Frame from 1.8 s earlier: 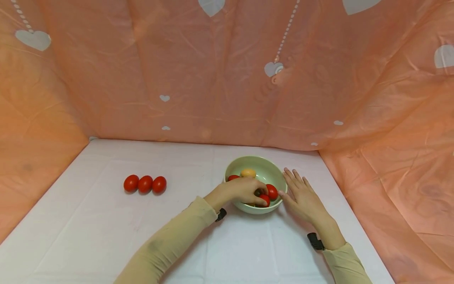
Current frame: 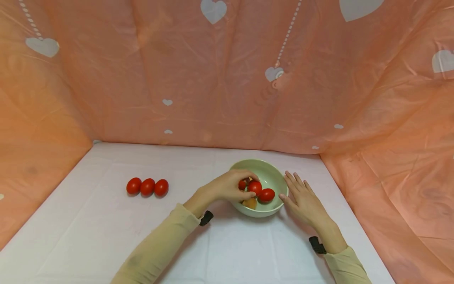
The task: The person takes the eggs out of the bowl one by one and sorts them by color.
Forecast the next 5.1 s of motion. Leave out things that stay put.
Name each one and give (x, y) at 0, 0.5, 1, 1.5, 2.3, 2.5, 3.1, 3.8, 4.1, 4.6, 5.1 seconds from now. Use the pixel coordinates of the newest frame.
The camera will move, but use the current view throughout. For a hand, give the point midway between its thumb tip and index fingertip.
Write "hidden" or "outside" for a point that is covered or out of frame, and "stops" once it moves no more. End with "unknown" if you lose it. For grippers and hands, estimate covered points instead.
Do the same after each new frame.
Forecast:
red egg: (255, 188) (238, 176) (216, 173) (198, 176) (180, 186) (178, 188) stops
left hand: (254, 189) (237, 178) (215, 174) (197, 178) (179, 188) (178, 189) (174, 189) (176, 188) (183, 182) (203, 178) (224, 175)

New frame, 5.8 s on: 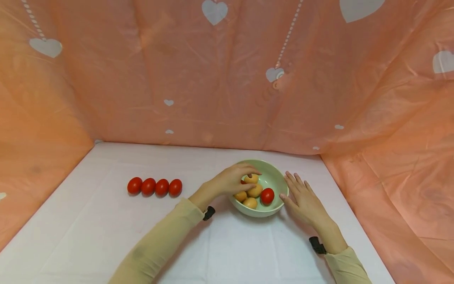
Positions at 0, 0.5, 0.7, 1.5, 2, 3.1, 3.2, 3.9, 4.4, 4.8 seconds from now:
red egg: (267, 196) (267, 196) (267, 196) (268, 196) (268, 196) (263, 181) (260, 179) (236, 168) (218, 168) (205, 174)
left hand: (255, 181) (267, 190) (268, 193) (269, 198) (269, 198) (263, 181) (260, 180) (235, 170) (217, 169) (205, 175)

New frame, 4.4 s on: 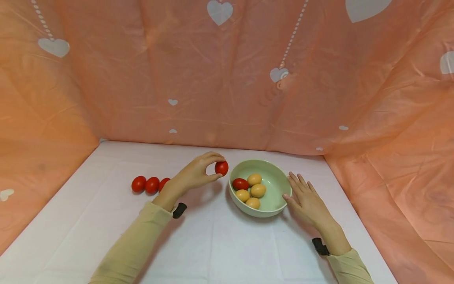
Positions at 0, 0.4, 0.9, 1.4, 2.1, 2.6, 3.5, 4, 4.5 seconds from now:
red egg: (221, 168) (208, 173) (197, 182) (192, 186) stops
left hand: (220, 169) (208, 175) (198, 184) (193, 188) (193, 189) (196, 184) (231, 176) (242, 180) (242, 184)

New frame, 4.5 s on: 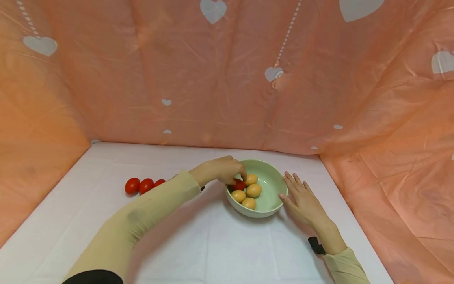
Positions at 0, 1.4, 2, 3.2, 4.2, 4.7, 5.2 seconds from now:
red egg: (238, 185) (241, 183) (245, 178) (223, 166) (202, 184) (201, 188) (200, 188)
left hand: (237, 184) (240, 186) (243, 180) (222, 169) (202, 184) (201, 189) (201, 189)

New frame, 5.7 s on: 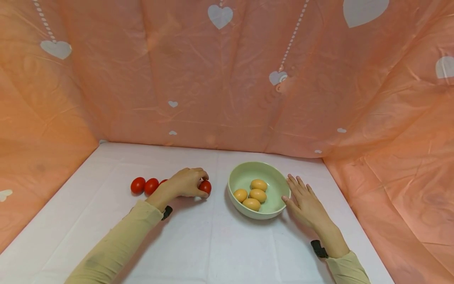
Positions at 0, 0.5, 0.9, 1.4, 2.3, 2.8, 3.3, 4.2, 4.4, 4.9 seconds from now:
yellow egg: (240, 195) (240, 195) (240, 195) (240, 195) (242, 193) (243, 192) (247, 185) (225, 181) (215, 182) (188, 190)
left hand: (205, 189) (213, 178) (232, 175) (247, 185) (243, 194) (243, 193) (246, 186) (223, 182) (214, 184) (186, 192)

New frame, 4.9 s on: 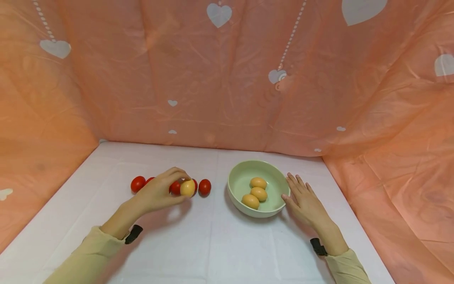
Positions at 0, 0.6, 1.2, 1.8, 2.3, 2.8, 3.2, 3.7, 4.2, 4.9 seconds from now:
yellow egg: (187, 189) (158, 199) (134, 207) (129, 210) (129, 210) (126, 210) (118, 211) stops
left hand: (185, 191) (157, 201) (134, 209) (129, 211) (130, 212) (130, 211) (135, 202) (162, 191) (203, 181) (245, 182)

